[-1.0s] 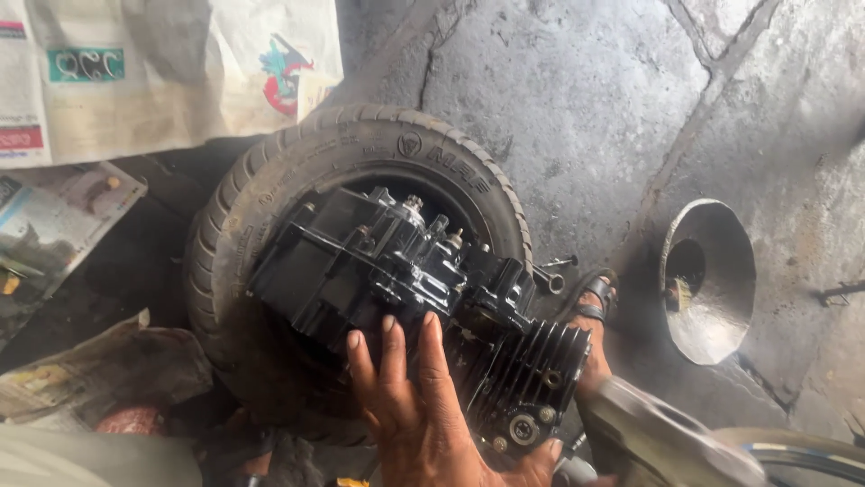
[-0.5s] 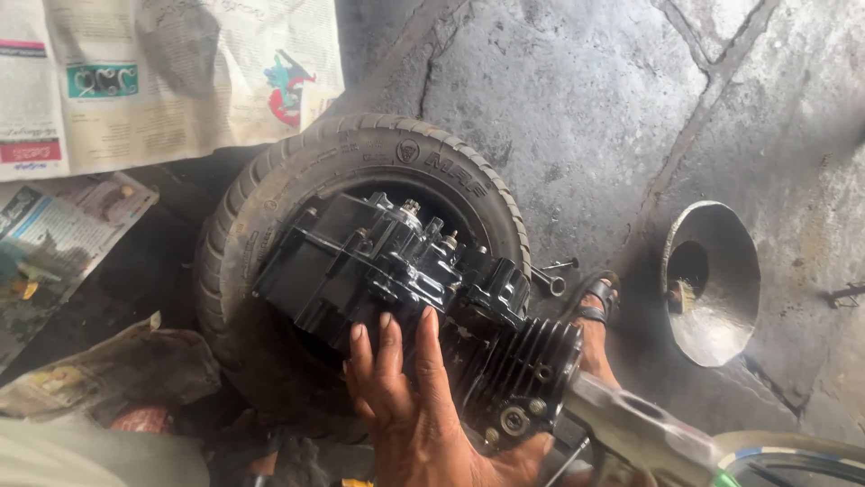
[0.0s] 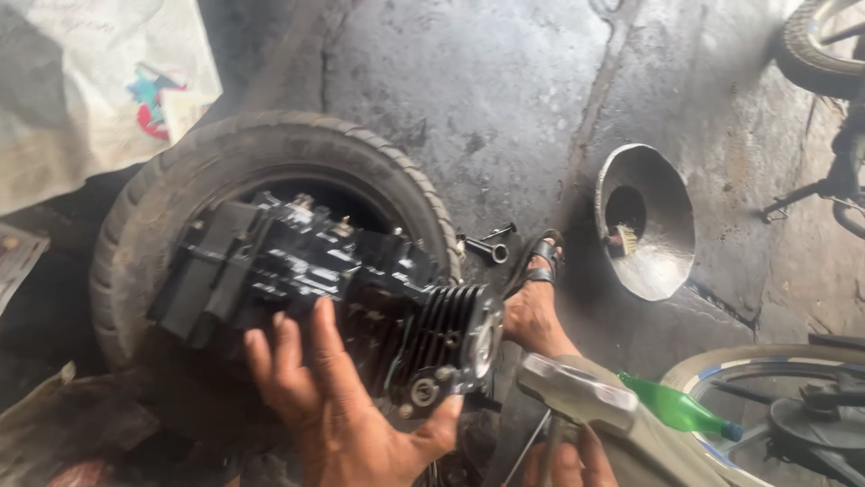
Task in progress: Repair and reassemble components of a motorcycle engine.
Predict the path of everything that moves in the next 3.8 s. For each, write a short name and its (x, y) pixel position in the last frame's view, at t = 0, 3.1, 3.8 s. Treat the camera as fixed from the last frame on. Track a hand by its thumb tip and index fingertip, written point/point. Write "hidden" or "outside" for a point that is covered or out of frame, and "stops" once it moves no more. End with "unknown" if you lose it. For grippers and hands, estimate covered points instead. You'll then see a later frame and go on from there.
black motorcycle engine block: (324, 298) (329, 294) (375, 309)
steel hammer: (577, 394) (603, 357) (542, 366)
left hand: (463, 396)/(318, 308) (477, 397)/(350, 305) (488, 404)/(356, 309)
right hand: (571, 447)/(573, 418) (595, 418)/(582, 392) (541, 414)/(547, 388)

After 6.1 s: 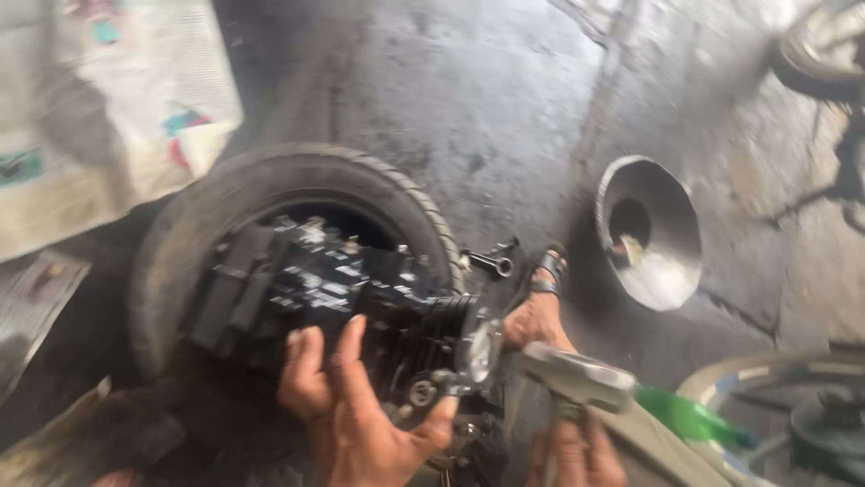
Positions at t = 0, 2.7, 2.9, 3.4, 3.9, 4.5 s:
black motorcycle engine block: (338, 311) (331, 289) (358, 296) (407, 307) (412, 311) (403, 292)
steel hammer: (578, 376) (562, 350) (612, 369) (560, 378) (535, 377) (579, 363)
left hand: (459, 402)/(354, 325) (465, 400)/(374, 323) (474, 390)/(380, 317) (496, 325)/(459, 255) (498, 325)/(466, 252) (485, 318)/(454, 252)
right hand: (572, 423)/(576, 399) (558, 403)/(559, 379) (603, 420)/(593, 388) (559, 425)/(557, 395) (532, 432)/(530, 402) (572, 417)/(572, 391)

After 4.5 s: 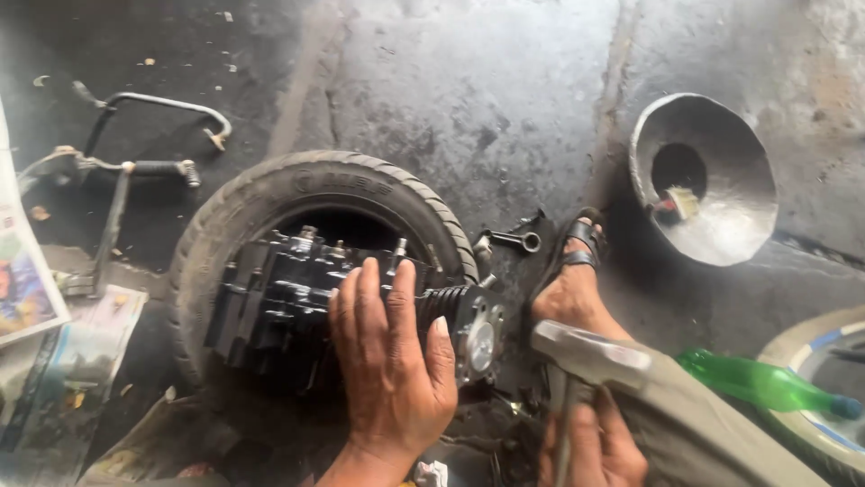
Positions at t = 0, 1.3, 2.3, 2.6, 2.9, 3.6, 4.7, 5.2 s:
black motorcycle engine block: (351, 314) (309, 302) (365, 325) (370, 327) (359, 319) (334, 315) (323, 315) (371, 328)
steel hammer: (589, 356) hidden (535, 361) (557, 375) (534, 358) (536, 356) (520, 354) (563, 369)
left hand: (443, 329)/(399, 268) (401, 320)/(383, 278) (461, 322)/(418, 267) (461, 320)/(421, 266) (460, 320)/(409, 266) (417, 312)/(389, 268) (412, 315)/(391, 275) (468, 324)/(399, 260)

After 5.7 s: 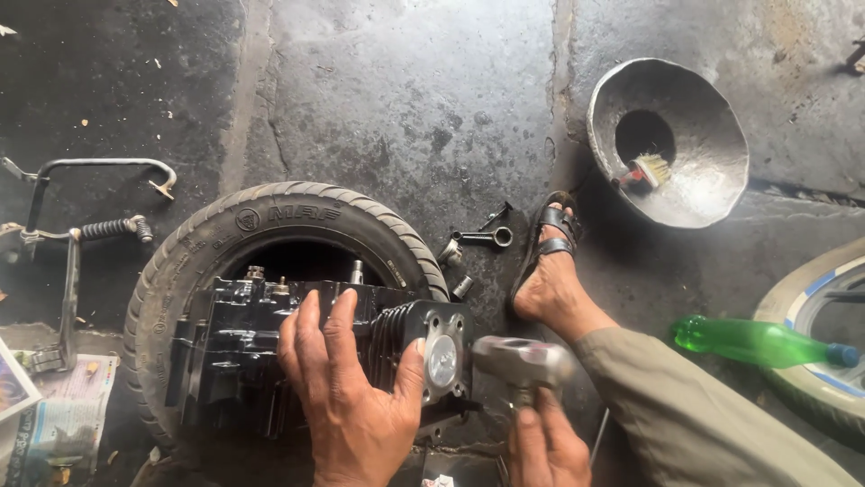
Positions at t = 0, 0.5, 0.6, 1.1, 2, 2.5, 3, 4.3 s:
black motorcycle engine block: (318, 356) (304, 351) (285, 356) (248, 387) (263, 362) (279, 373) (247, 354) (252, 359)
steel hammer: (522, 361) (538, 360) (520, 353) (612, 343) (655, 335) (615, 345) (619, 309) (543, 354)
left hand: (422, 347)/(351, 292) (416, 341)/(342, 289) (410, 341)/(333, 292) (254, 350)/(224, 310) (262, 284)/(270, 296) (272, 280)/(277, 288) (256, 269)/(259, 271) (384, 409)/(303, 331)
right hand: (531, 416)/(536, 385) (522, 414)/(534, 388) (525, 409)/(532, 383) (603, 371)/(590, 373) (515, 314)/(521, 318) (500, 326)/(487, 308) (518, 337)/(504, 327) (545, 413)/(558, 382)

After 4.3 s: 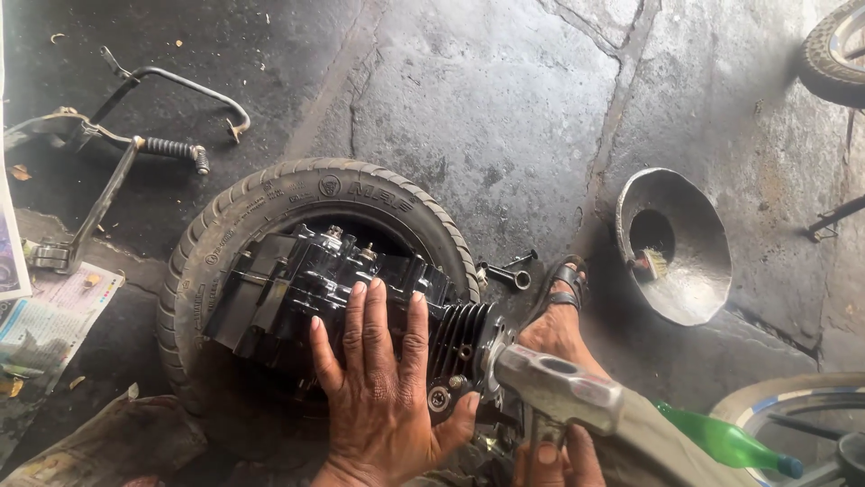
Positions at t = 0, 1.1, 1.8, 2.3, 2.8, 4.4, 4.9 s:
black motorcycle engine block: (351, 314) (349, 305) (401, 326) (409, 318) (397, 322) hidden (380, 246)
steel hammer: (557, 388) (549, 376) (555, 388) (553, 391) (547, 386) (624, 468) (650, 457)
left hand: (473, 395)/(407, 300) (467, 392)/(447, 311) (477, 355)/(426, 287) (472, 358)/(449, 293) (472, 362)/(446, 298) unknown
right hand: (555, 444)/(562, 419) (532, 472)/(539, 463) (552, 437)/(551, 407) (538, 440)/(538, 419) (535, 443)/(550, 418) outside outside

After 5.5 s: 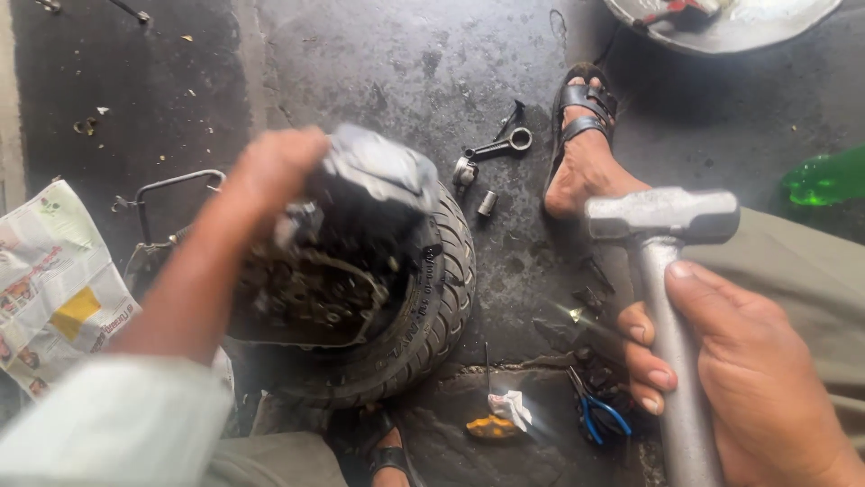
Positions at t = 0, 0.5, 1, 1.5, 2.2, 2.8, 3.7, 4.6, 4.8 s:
black motorcycle engine block: (331, 243) (297, 252) (285, 253) (273, 242) (258, 246) (241, 243) (230, 239) (270, 265) (260, 255)
steel hammer: (661, 218) (555, 191) (468, 164) (461, 175) (478, 170) (406, 156) (401, 157) (526, 279) (533, 265)
left hand: (323, 143)/(321, 162) (335, 205)/(304, 182) (341, 212)/(310, 192) (333, 210)/(301, 179) (328, 200)/(289, 175) (339, 218)/(277, 174) (334, 219)/(272, 172) (341, 211)/(272, 172) (328, 209)/(250, 161)
right hand: (678, 274)/(644, 289) (559, 241)/(545, 256) (472, 200)/(473, 190) (473, 213)/(477, 196) (479, 212)/(481, 217) (412, 210)/(438, 171) (402, 215)/(425, 180) (537, 359)/(536, 326) (544, 357)/(540, 340)

